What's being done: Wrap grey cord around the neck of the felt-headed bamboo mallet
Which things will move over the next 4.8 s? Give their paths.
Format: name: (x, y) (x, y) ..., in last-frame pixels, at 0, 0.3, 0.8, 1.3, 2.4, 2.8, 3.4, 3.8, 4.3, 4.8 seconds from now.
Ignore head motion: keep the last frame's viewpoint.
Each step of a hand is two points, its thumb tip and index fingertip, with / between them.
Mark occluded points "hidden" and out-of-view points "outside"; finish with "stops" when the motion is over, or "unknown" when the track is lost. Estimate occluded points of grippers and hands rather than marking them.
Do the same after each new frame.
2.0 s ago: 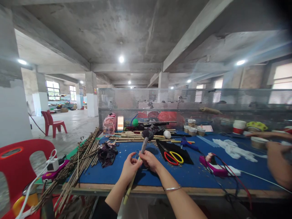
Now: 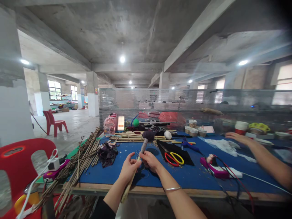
grey cord: (142, 169) (143, 170) (144, 170) (145, 173) stops

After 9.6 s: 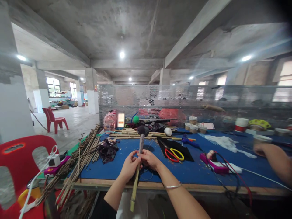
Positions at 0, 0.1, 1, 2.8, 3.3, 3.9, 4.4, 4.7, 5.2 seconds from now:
felt-headed bamboo mallet: (140, 158) (138, 158) (99, 140) (122, 156) (138, 160) (136, 156) (136, 153) (136, 153) (139, 154)
grey cord: (146, 172) (146, 172) (149, 150) (180, 188) (180, 173) (152, 166) (150, 172) stops
left hand: (141, 156)/(139, 152) (141, 156)/(139, 151) (108, 141)/(108, 140) (127, 159)/(128, 160) (142, 162)/(145, 164) (139, 156)/(141, 160) (140, 147)/(136, 146) (141, 150)/(135, 150) (142, 152)/(141, 154)

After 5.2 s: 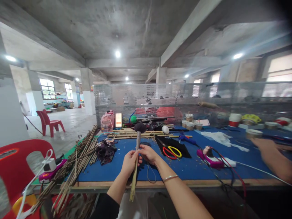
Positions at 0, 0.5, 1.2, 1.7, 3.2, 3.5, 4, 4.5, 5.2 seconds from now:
left hand: (140, 151)/(140, 153) (140, 152)/(141, 157) (142, 156)/(138, 155) (140, 153)/(139, 157) (139, 152)/(140, 157) (142, 155)/(139, 156) (142, 155)/(139, 157) stops

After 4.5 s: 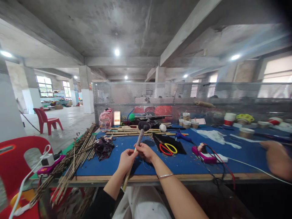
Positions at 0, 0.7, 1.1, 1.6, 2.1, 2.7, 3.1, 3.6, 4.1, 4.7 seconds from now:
grey cord: (146, 162) (145, 162) (144, 162) (144, 161) (143, 161) (143, 161) (142, 160) (140, 159) (140, 158) (139, 156)

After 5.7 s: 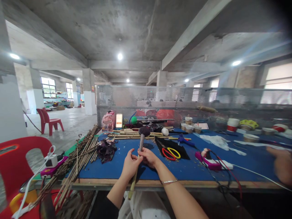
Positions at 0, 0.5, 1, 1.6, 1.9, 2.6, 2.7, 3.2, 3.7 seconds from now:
left hand: (141, 156)/(135, 149) (141, 156)/(131, 147) (140, 155)/(135, 150) (141, 155)/(141, 161) (140, 155)/(140, 161) (140, 155)/(140, 157) (142, 158)/(137, 153) (141, 156)/(138, 152) (138, 152)/(132, 148)

